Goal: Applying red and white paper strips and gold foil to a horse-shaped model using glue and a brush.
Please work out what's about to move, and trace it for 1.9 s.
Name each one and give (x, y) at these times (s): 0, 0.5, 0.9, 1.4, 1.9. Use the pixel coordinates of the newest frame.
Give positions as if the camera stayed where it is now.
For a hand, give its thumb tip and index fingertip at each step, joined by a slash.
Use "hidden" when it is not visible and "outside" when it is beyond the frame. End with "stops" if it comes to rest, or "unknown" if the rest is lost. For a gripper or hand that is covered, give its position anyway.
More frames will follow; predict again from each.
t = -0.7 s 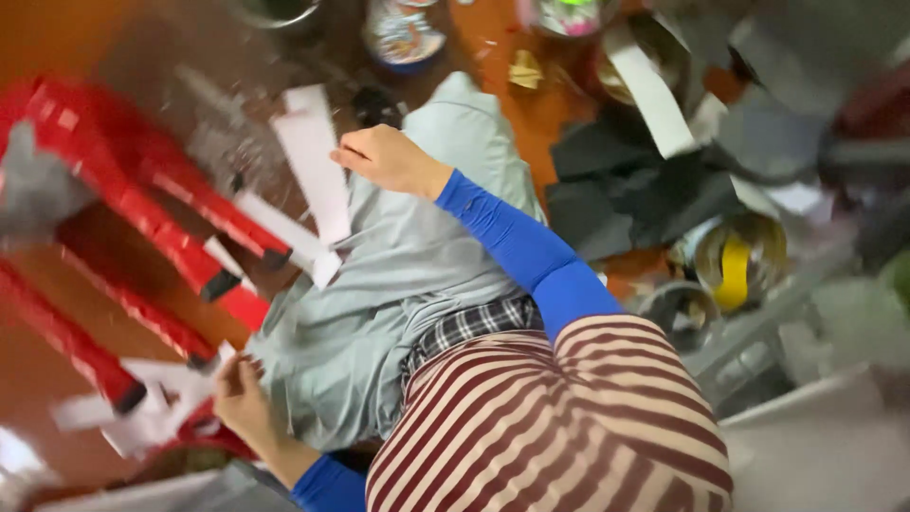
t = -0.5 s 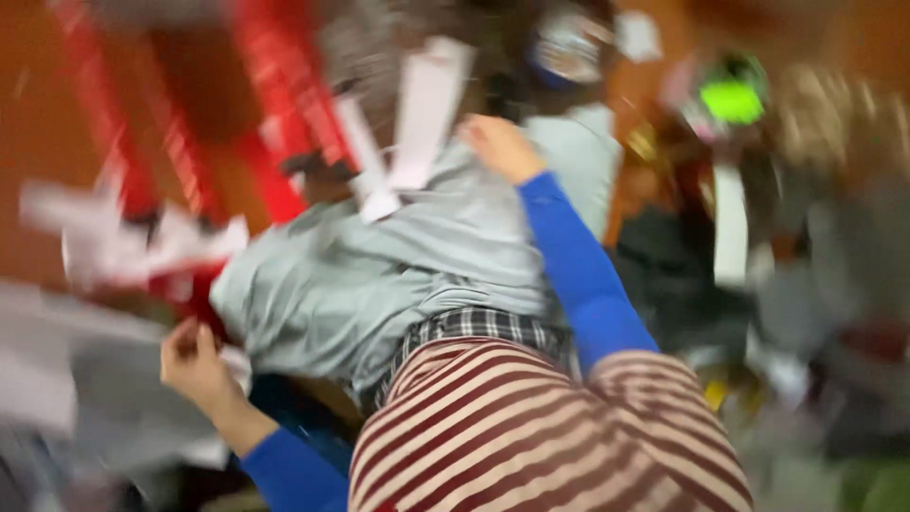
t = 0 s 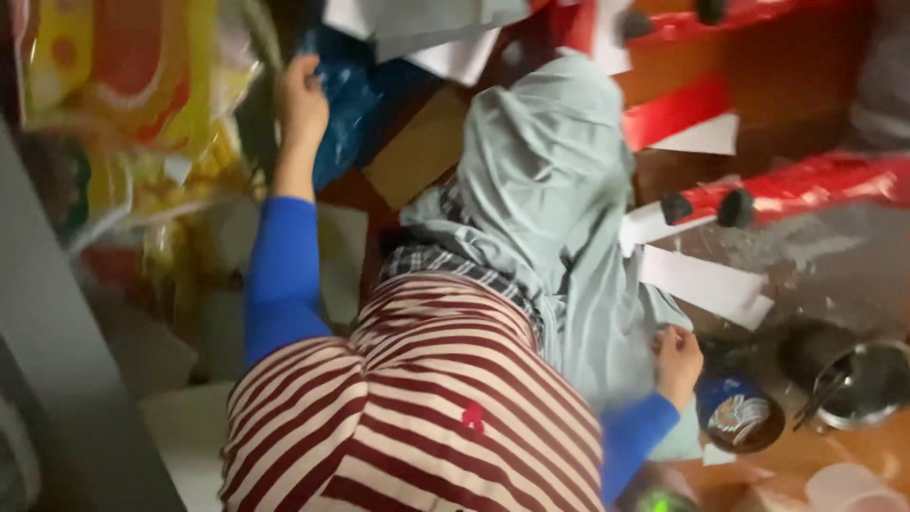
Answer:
left hand: (313, 75)/(314, 58) (341, 180)/(342, 175) (351, 235)/(354, 230) (362, 235)/(359, 228) (354, 236)/(352, 230)
right hand: (666, 328)/(664, 327) (658, 301)/(654, 299) (668, 301)/(665, 298) stops

